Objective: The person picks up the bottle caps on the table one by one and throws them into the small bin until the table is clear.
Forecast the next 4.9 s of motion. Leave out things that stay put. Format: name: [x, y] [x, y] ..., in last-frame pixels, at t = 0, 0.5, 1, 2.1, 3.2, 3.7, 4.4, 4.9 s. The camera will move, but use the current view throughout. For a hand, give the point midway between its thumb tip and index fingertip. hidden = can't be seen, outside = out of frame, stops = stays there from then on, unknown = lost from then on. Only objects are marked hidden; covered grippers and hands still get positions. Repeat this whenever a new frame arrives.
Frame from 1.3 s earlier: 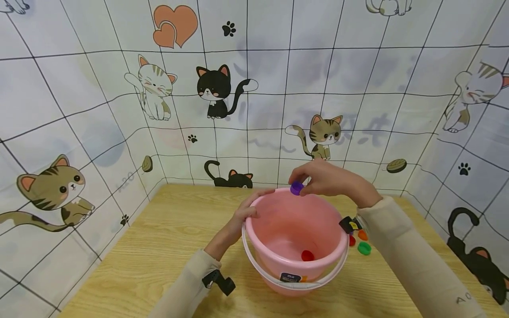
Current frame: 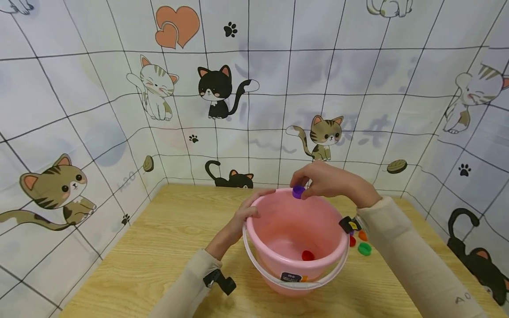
purple bottle cap: [298, 192] [301, 231] hidden hidden hidden hidden hidden hidden
right hand: [300, 194] [300, 195] [300, 193] [330, 195] [353, 219] [365, 222] [369, 226] [369, 228]

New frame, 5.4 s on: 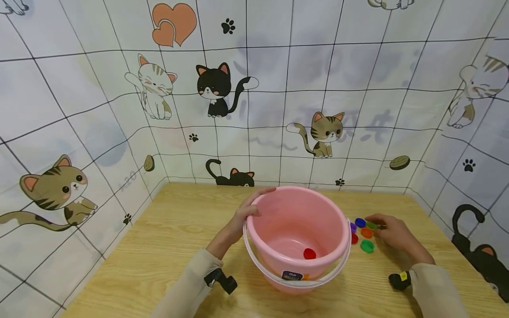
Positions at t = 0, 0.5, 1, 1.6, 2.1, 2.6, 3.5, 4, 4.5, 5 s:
yellow-green bottle cap: [372, 225] [371, 227] [373, 228] [376, 228] [375, 229] [374, 227] [372, 223] [370, 221] [367, 218] [364, 217]
right hand: [373, 227] [373, 227] [375, 228] [378, 228] [378, 228] [377, 227] [374, 223] [371, 222] [367, 221] [364, 220]

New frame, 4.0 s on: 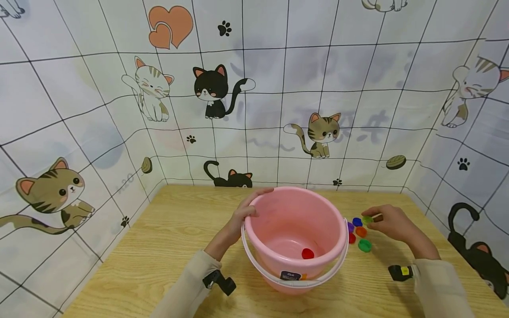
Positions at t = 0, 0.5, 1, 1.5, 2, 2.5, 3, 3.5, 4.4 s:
yellow-green bottle cap: [367, 220] [364, 217] [361, 216] [360, 215] [359, 214] [357, 214] [356, 212] [353, 212] [347, 203]
right hand: [368, 222] [364, 220] [361, 219] [359, 218] [358, 217] [358, 215] [356, 212] [354, 212] [347, 205]

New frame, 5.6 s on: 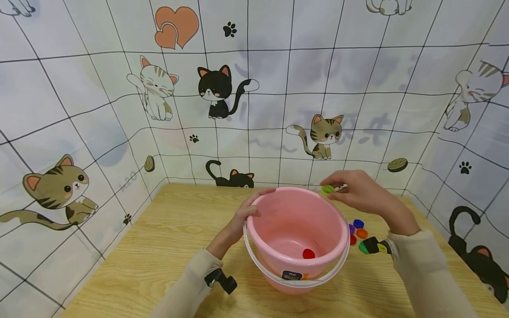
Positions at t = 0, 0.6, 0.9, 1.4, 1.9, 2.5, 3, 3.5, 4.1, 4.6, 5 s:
yellow-green bottle cap: [328, 189] [316, 183] [312, 181] [308, 179] [305, 180] [302, 185] [304, 187] [304, 187] [289, 218] [276, 245] [276, 245]
right hand: [328, 193] [317, 188] [313, 186] [308, 184] [306, 185] [303, 189] [305, 191] [305, 192] [306, 191] [308, 190] [329, 192]

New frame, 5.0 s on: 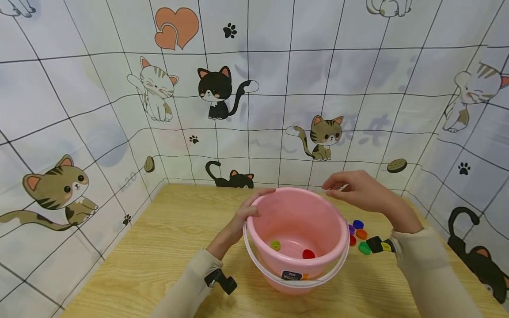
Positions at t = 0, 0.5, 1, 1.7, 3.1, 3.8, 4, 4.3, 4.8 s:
right hand: [328, 193] [351, 218] [358, 231] [362, 238] [365, 247] [366, 250] stops

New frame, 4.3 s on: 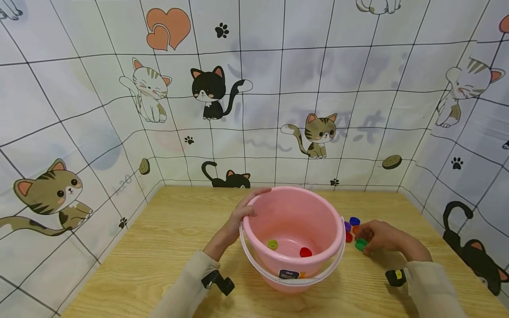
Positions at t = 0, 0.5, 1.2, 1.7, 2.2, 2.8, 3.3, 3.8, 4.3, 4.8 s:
green bottle cap: [361, 244] [362, 244] [363, 240] [361, 239] [361, 237] [360, 236] [359, 233] [358, 231] stops
right hand: [364, 247] [365, 247] [365, 243] [363, 241] [362, 239] [361, 238] [360, 236] [359, 234] [357, 233] [355, 232]

